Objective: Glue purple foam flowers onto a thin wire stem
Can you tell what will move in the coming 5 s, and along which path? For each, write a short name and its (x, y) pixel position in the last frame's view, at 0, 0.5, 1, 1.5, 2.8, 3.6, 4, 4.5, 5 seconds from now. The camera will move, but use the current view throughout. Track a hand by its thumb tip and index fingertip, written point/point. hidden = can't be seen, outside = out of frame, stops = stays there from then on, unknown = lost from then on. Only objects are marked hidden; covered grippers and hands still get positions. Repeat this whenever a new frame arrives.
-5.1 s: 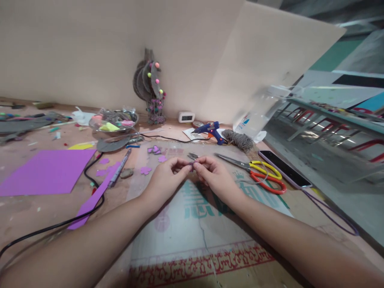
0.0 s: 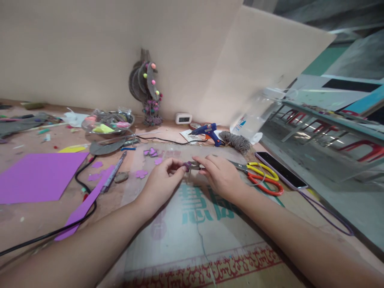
purple foam flower on thin stem: (187, 166) (188, 166) (188, 167) (188, 166) (192, 173) (193, 170) (188, 167) stops
pink thread snips: (197, 166) (197, 166) (196, 167) (207, 156) (201, 158) stops
right hand: (199, 171)/(194, 158) (198, 171)/(193, 161) (198, 172)/(193, 161) (209, 160)/(201, 149) (193, 169)/(192, 172) (196, 165)/(194, 168) (196, 172)/(192, 160) (220, 145)/(220, 140) (209, 138)/(210, 134)

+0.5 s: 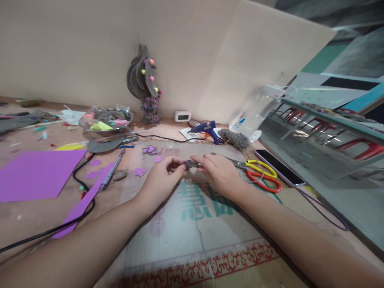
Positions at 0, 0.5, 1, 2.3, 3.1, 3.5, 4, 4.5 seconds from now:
pink thread snips: (196, 164) (195, 165) (206, 153) (200, 156) stops
right hand: (197, 169)/(192, 159) (197, 169)/(192, 159) (208, 158)/(201, 147) (192, 167)/(191, 170) (195, 163)/(193, 166) (195, 169)/(191, 158) (219, 143)/(219, 138) (208, 136)/(209, 132)

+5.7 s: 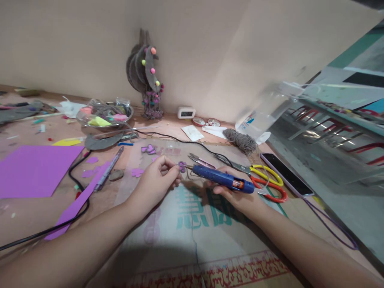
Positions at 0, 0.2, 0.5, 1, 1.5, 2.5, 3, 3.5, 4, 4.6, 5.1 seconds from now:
blue hot glue gun: (221, 178) (220, 178) (218, 178) (218, 178) (219, 177) (235, 163) (218, 122) (214, 128) stops
right hand: (211, 188)/(214, 182) (208, 188)/(214, 183) (207, 184)/(214, 182) (206, 185)/(213, 182) (208, 184)/(214, 182) (229, 172)/(220, 168) (216, 128)/(217, 127) (214, 143)/(218, 130) (193, 162)/(186, 162) (191, 170)/(194, 163) (189, 173)/(192, 168)

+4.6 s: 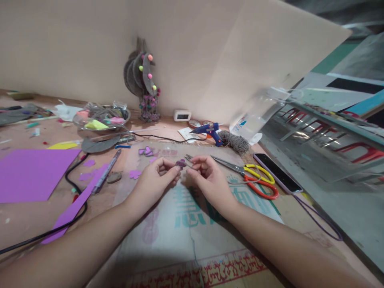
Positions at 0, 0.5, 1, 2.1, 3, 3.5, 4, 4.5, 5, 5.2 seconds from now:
right hand: (188, 169)/(190, 163) (185, 172)/(188, 168) (185, 171)/(190, 162) (184, 168)/(184, 167) (183, 173)/(184, 175) stops

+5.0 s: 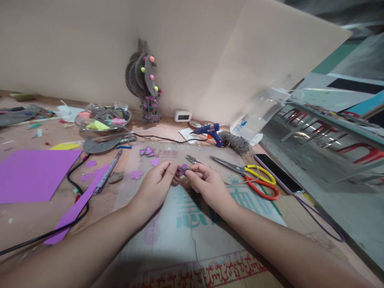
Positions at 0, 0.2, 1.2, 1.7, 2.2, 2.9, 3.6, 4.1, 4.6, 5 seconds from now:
right hand: (185, 170)/(187, 175) (183, 172)/(185, 176) (195, 163)/(191, 158) unknown

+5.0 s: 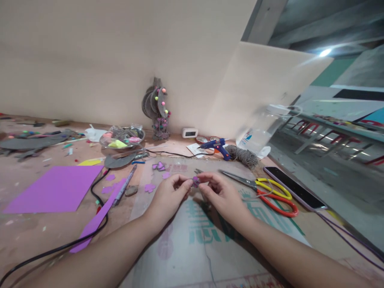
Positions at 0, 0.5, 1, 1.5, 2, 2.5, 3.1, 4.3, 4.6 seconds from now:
blue hot glue gun: (215, 145) (215, 145) (215, 145) (215, 145) (236, 147) (225, 184) stops
right hand: (200, 184)/(197, 179) (197, 187)/(197, 175) (219, 163)/(223, 165) (215, 153)/(216, 148) (226, 152)/(221, 155) (217, 192)/(223, 192) (213, 194)/(221, 193) (214, 192)/(224, 192) (215, 191)/(224, 192)

